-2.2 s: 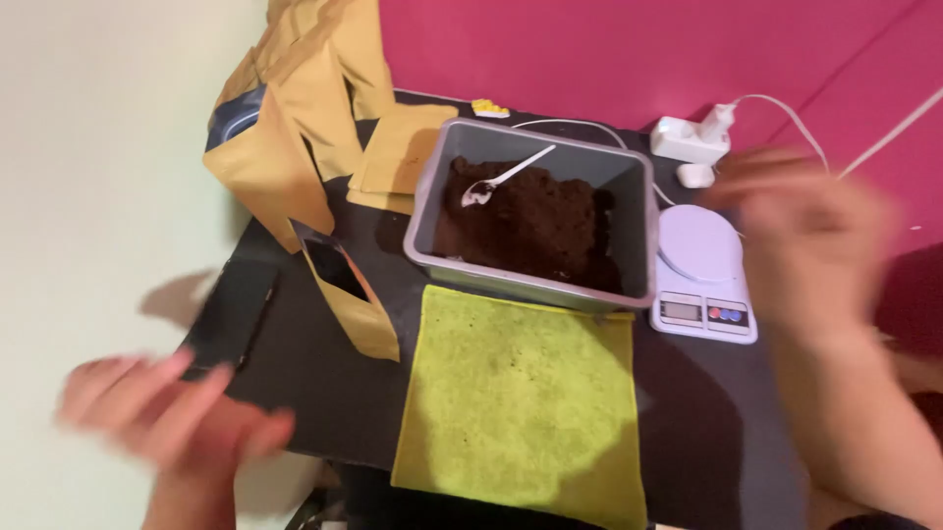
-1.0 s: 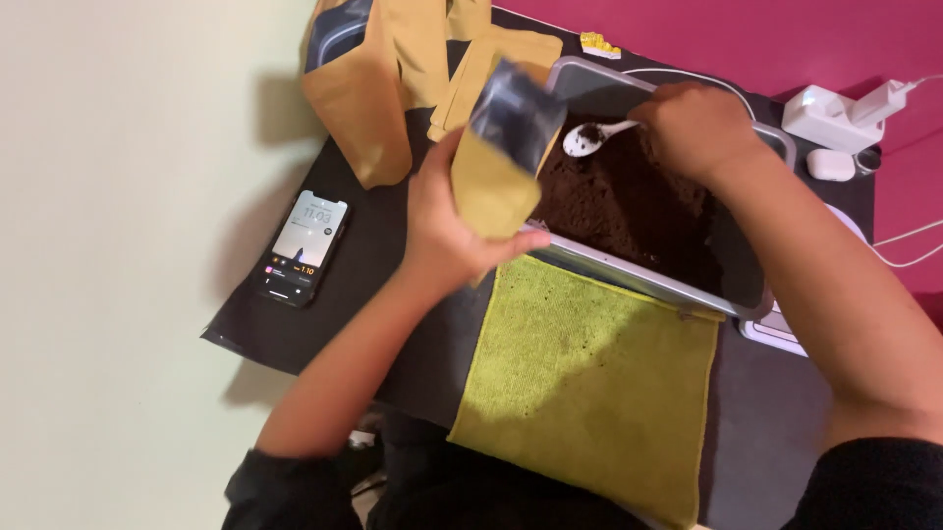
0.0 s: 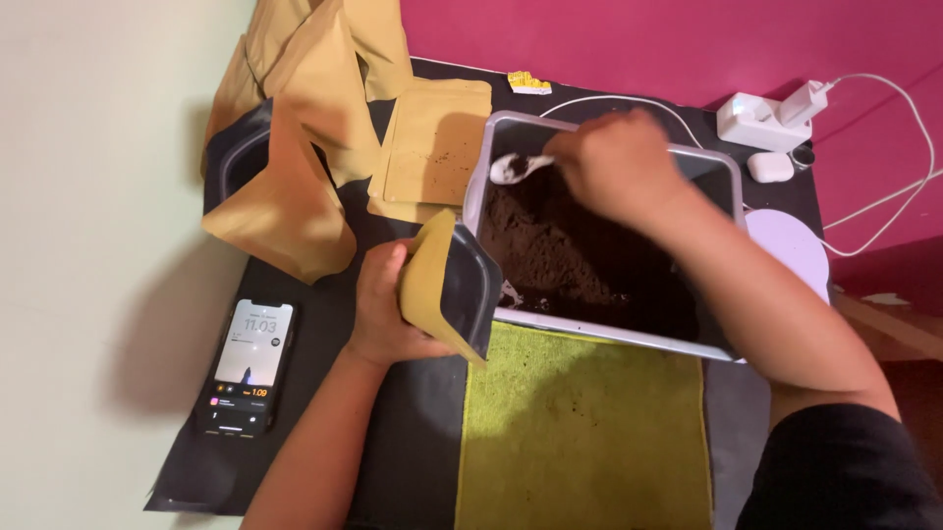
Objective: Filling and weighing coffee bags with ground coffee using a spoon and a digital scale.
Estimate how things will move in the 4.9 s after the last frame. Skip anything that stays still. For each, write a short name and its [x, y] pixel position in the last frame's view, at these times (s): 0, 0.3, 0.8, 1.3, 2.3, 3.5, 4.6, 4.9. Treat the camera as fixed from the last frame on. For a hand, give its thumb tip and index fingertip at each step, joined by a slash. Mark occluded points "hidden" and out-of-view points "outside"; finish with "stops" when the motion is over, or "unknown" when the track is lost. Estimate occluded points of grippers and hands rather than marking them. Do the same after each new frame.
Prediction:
kraft paper coffee pouch: [445, 287] [441, 299] [446, 321] [448, 317] [451, 309] [448, 322] [456, 319] [453, 311]
white plastic spoon: [539, 162] [551, 162] [543, 183] [539, 186] [534, 173] [564, 189] [549, 180] [548, 180]
left hand: [470, 337]/[396, 246] [469, 348]/[394, 257] [463, 337]/[404, 278] [467, 354]/[411, 275] [465, 344]/[408, 273] [467, 345]/[411, 285] stops
right hand: [562, 158]/[562, 158] [566, 160]/[569, 168] [568, 178]/[561, 185] [553, 181]/[551, 190] [563, 165]/[537, 165] [586, 182]/[583, 195] [579, 159]/[579, 175] [562, 178]/[558, 176]

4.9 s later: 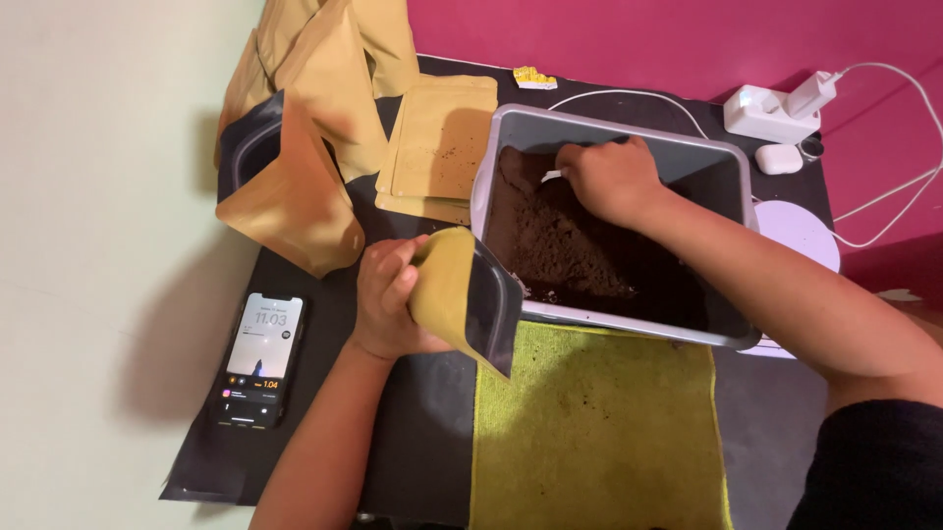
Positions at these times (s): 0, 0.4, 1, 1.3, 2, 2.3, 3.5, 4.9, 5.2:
kraft paper coffee pouch: [463, 297] [473, 263] [491, 260] [495, 264] [479, 261] [452, 271] [424, 287] [472, 288] [468, 286]
white plastic spoon: [556, 174] [566, 168] [671, 175] [660, 202] [584, 217] [532, 259] [547, 167] [611, 241] [554, 263]
left hand: [474, 309]/[419, 272] [499, 329]/[433, 227] [503, 321]/[451, 232] [508, 327]/[457, 236] [501, 318]/[427, 235] [491, 334]/[398, 244] [473, 340]/[436, 269] [495, 347]/[406, 269] [491, 352]/[400, 266]
right hand: [569, 172]/[566, 171] [582, 166]/[578, 163] [703, 172]/[691, 168] [695, 197]/[675, 195] [613, 196]/[606, 212] [560, 267]/[551, 262] [568, 157]/[570, 161] [709, 248]/[673, 249] [645, 291]/[614, 268]

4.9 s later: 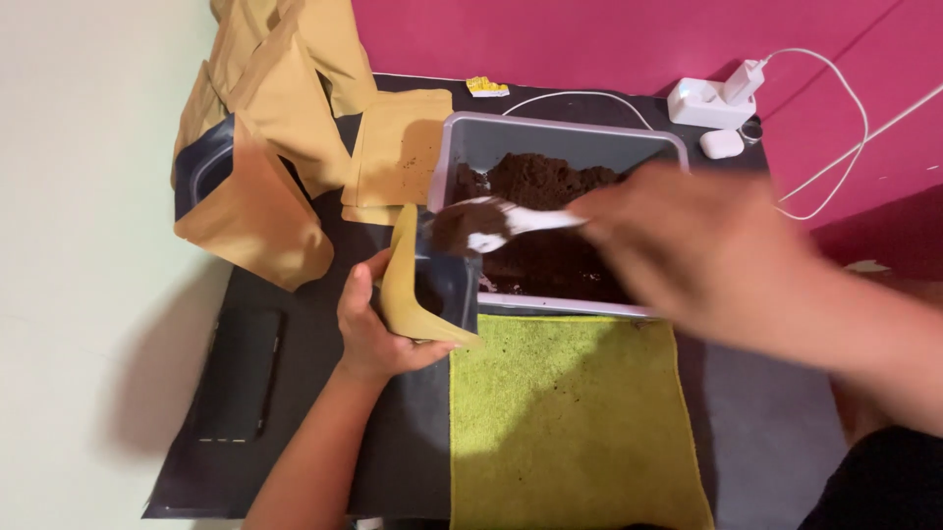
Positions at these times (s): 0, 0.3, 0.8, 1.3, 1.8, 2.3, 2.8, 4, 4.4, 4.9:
kraft paper coffee pouch: [427, 283] [423, 281] [411, 279] [414, 277] [414, 274] [421, 261] [435, 256] [465, 413] [523, 400] [665, 434]
white plastic spoon: [528, 219] [479, 244] [556, 192] [505, 187] [500, 185] [558, 180] [562, 165] [534, 222] [545, 258] [545, 258]
left hand: [458, 338]/[358, 268] [452, 343]/[353, 267] [446, 332]/[357, 254] [447, 332]/[357, 253] [450, 328]/[351, 252] [447, 313]/[348, 246] [461, 306]/[368, 246] [417, 379]/[433, 368] [539, 485]/[551, 420] outside/[609, 428]
right hand: [611, 217]/[581, 222] [561, 262]/[532, 243] [572, 179]/[590, 179] [518, 178]/[528, 177] [521, 180]/[523, 178] [583, 176]/[581, 170] [595, 149]/[589, 146] [567, 220]/[558, 188] outside/[668, 393] [622, 499]/[638, 444]

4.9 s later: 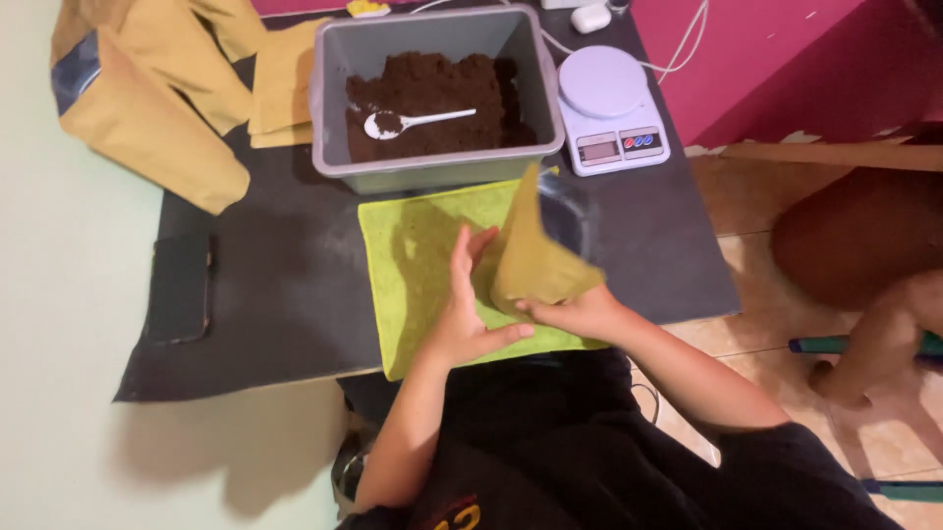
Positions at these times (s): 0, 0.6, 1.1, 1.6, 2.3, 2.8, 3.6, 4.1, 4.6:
kraft paper coffee pouch: [542, 247] [626, 54] [618, 56] [642, 66] [564, 318] [570, 326] [572, 336] [574, 325] [681, 97]
left hand: [537, 332]/[466, 226] [540, 321]/[530, 257] [535, 320]/[524, 258] [526, 311]/[508, 249] [525, 328]/[518, 322] [517, 328]/[512, 325] [519, 332]/[523, 327] [519, 333]/[514, 322] [525, 329]/[519, 323]
right hand: [517, 309]/[522, 262] [609, 60]/[648, 11] [626, 84]/[675, 56] [663, 94]/[679, 111] [603, 175]/[634, 131] [613, 173]/[658, 131] [605, 183]/[644, 136] [623, 349]/[629, 337] [735, 53]/[756, 90]

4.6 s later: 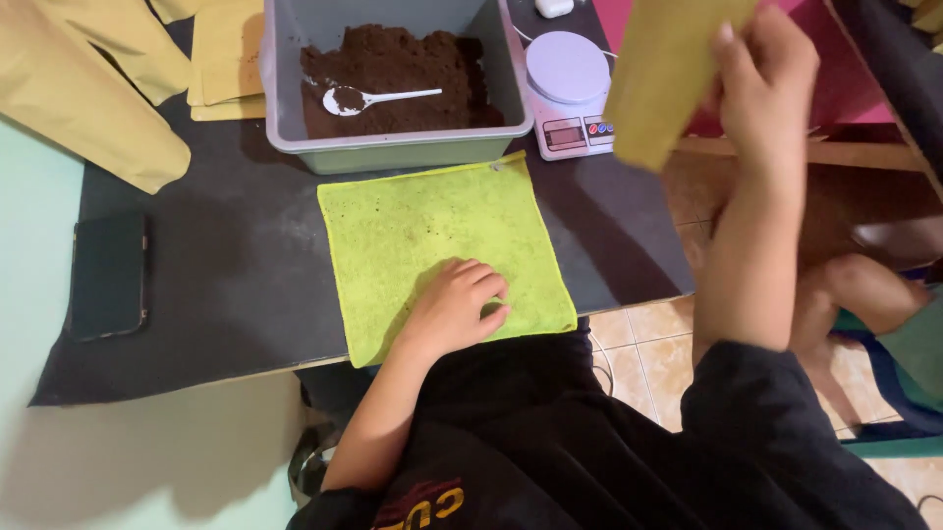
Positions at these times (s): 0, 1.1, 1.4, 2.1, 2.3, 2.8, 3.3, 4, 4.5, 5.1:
kraft paper coffee pouch: [670, 71] [615, 30] [615, 30] [615, 30] [615, 30] [615, 30] outside [355, 172] [342, 255] [202, 125]
left hand: [508, 308]/[502, 303] [517, 310]/[512, 299] [502, 295]/[499, 263] [418, 259]/[366, 202] [411, 239]/[373, 192] [429, 214]/[406, 225] [422, 223]/[399, 229] [359, 296]/[412, 171] [312, 177]/[307, 158] [286, 158]/[211, 119]
right hand: [721, 30]/[740, 67] [681, 87]/[657, 102] [687, 86]/[662, 101] [674, 77]/[648, 93] [672, 73]/[650, 89] [703, 27]/[704, 24] outside [363, 131]/[390, 109] outside [392, 90]/[399, 83]

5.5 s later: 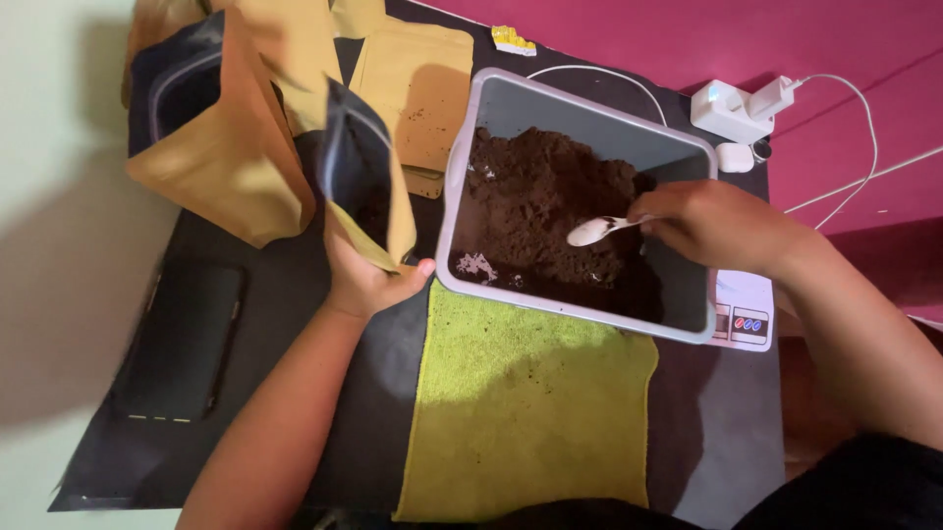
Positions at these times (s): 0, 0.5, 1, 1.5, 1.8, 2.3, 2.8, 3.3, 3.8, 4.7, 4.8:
kraft paper coffee pouch: [367, 184] [389, 188] [402, 188] [412, 185] [403, 186] [403, 190] [399, 186] [399, 187] [385, 197] [353, 217] [354, 223]
white plastic spoon: [622, 224] [553, 159] [584, 144] [619, 163] [538, 140] [581, 162] [600, 186] [585, 209] [536, 211] [537, 227] [531, 220]
left hand: [429, 261]/[356, 176] [433, 266]/[355, 166] [432, 259]/[358, 164] [432, 259]/[363, 165] [432, 259]/[362, 166] [434, 260]/[368, 168] [433, 260]/[367, 171] [438, 265]/[371, 166] [434, 271]/[369, 176] [432, 259]/[410, 224] [430, 266]/[404, 223]
right hand: [641, 233]/[633, 225] [569, 158]/[581, 158] [632, 129]/[618, 138] [664, 153]/[649, 158] [563, 120]/[567, 135] [612, 136]/[613, 148] [619, 160]/[627, 172] [592, 201]/[597, 201] [543, 201]/[532, 204] [555, 222]/[534, 227] [548, 213]/[531, 218]

